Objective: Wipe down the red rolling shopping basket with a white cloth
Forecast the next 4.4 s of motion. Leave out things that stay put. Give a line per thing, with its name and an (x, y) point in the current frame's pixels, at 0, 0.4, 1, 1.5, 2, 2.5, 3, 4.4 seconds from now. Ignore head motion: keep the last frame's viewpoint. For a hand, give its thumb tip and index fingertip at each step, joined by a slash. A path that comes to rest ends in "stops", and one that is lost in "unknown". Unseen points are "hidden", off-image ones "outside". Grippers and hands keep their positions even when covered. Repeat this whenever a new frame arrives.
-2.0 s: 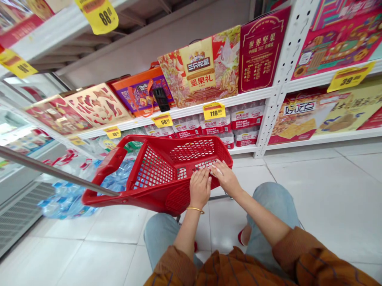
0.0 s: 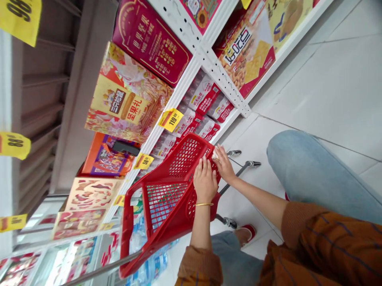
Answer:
white cloth: (215, 154) (219, 156) (215, 153) (220, 158) (213, 156) (205, 142) (204, 140) (208, 146)
red rolling shopping basket: (173, 195) (176, 187) (182, 178) (182, 177) (182, 170) (182, 164) (184, 159) (184, 159)
left hand: (214, 172)/(210, 160) (212, 170)/(207, 158) (213, 169)/(208, 156) (212, 165)/(205, 154) unknown
right hand: (214, 159)/(214, 147) (221, 160)/(219, 150) (217, 159)/(215, 149) (221, 162)/(219, 153) (213, 159)/(214, 151) (201, 148)/(203, 139) (204, 146)/(203, 138) (208, 151)/(206, 144)

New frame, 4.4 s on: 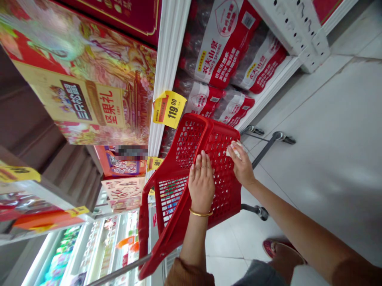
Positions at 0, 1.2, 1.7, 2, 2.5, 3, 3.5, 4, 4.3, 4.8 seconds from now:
white cloth: (233, 150) (234, 154) (216, 156) (226, 158) (220, 164) (224, 161) (233, 169) (213, 170) (226, 171) (211, 174)
red rolling shopping basket: (192, 181) (193, 179) (193, 176) (193, 176) (192, 176) (192, 175) (193, 174) (193, 171) (193, 171) (193, 167)
left hand: (209, 172)/(208, 155) (209, 171)/(208, 154) (203, 184)/(203, 168) (205, 183)/(210, 167) (207, 182)/(210, 166) (206, 182)/(209, 166) (203, 200)/(206, 184) (203, 199)/(206, 184) stops
right hand: (235, 157)/(229, 148) (237, 163)/(232, 153) (212, 166)/(206, 159) (223, 167)/(217, 160) (220, 174)/(214, 167) (221, 170)/(214, 164) (233, 176)/(228, 168) (213, 179)/(203, 177) (226, 179)/(219, 174) (211, 184)/(203, 179)

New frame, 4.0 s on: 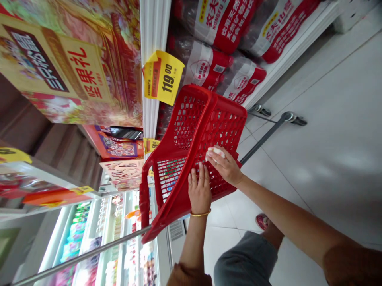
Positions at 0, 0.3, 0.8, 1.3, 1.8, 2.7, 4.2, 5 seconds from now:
white cloth: (215, 153) (229, 154) (212, 156) (229, 154) (229, 157) (230, 156) (212, 170) (212, 161)
red rolling shopping basket: (192, 153) (192, 153) (193, 150) (193, 148) (194, 145) (195, 144) (176, 168) (178, 167)
left hand: (203, 181)/(206, 167) (203, 181)/(206, 166) (205, 180)/(207, 165) (205, 179)/(206, 165) (210, 179)/(208, 165) (214, 181)/(209, 170) (211, 189)/(205, 177) (212, 182)/(207, 172)
right hand: (214, 162)/(204, 159) (227, 162)/(220, 157) (212, 167)/(203, 162) (225, 163)/(220, 158) (228, 166)/(220, 162) (229, 168)/(220, 163) (213, 177)/(208, 172) (219, 164)/(213, 172)

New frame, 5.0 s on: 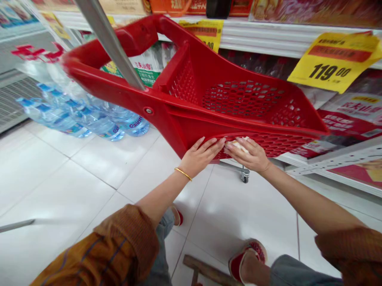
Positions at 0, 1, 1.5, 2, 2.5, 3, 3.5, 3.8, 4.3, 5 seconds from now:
white cloth: (238, 146) (237, 142) (231, 153) (222, 142) (226, 146) (223, 151) (220, 148) (219, 154) (212, 140) (214, 147)
left hand: (209, 154)/(225, 146) (205, 151)/(218, 142) (204, 152)/(217, 144) (200, 154)/(212, 145) (198, 154)/(211, 146) (194, 155)/(207, 148) (193, 157)/(206, 150) (193, 157)/(205, 150) (188, 156)/(200, 148) (188, 156)/(199, 148)
right hand: (233, 153)/(225, 152) (230, 152)/(219, 150) (227, 163)/(218, 163) (223, 151)/(211, 149) (223, 157)/(213, 157) (220, 162)/(211, 164) (217, 158)/(207, 159) (217, 164)/(209, 165) (209, 150)/(200, 145) (211, 158)/(202, 158)

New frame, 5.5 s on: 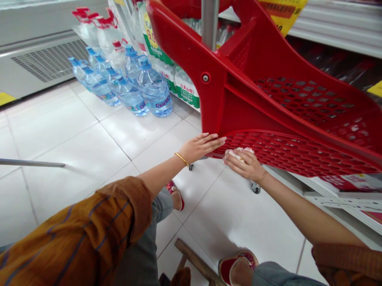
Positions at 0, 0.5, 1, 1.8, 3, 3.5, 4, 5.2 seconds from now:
white cloth: (238, 155) (236, 146) (226, 157) (224, 152) (232, 120) (241, 128) (241, 113) (260, 110)
red rolling shopping basket: (260, 95) (260, 96) (261, 95) (262, 95) (262, 102) (265, 102) (271, 97) (271, 92)
left hand: (207, 148)/(223, 143) (202, 152)/(216, 148) (201, 152)/(215, 148) (200, 150)/(214, 144) (202, 142)/(217, 133) (217, 139)/(223, 122) (216, 123)/(228, 101) (217, 121)/(228, 92)
right hand: (231, 164)/(223, 164) (229, 154)/(219, 150) (224, 164)/(215, 164) (223, 160)/(213, 158) (227, 137)/(217, 128) (241, 138)/(233, 130) (231, 126)/(220, 115) (260, 123)/(255, 102)

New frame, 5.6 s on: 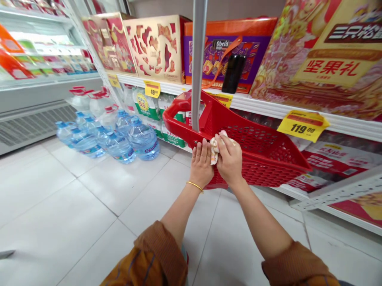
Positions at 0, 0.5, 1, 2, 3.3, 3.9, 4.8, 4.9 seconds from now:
white cloth: (217, 147) (225, 152) (228, 159) (234, 195) (244, 229) (275, 252) (275, 236) (278, 237)
red rolling shopping basket: (232, 143) (231, 145) (234, 149) (246, 177) (293, 227) (284, 226) (273, 211) (273, 210)
left hand: (209, 158)/(210, 145) (210, 157)/(213, 142) (215, 165)/(216, 151) (214, 199)/(221, 191) (229, 236)/(239, 208) (243, 235)/(242, 208) (259, 234)/(260, 216) (259, 233)/(261, 217)
right hand: (219, 150)/(215, 134) (234, 153)/(229, 142) (237, 160)/(231, 149) (245, 196)/(237, 181) (244, 234)/(240, 211) (283, 259)/(270, 234) (278, 240)/(271, 220) (281, 241)/(275, 221)

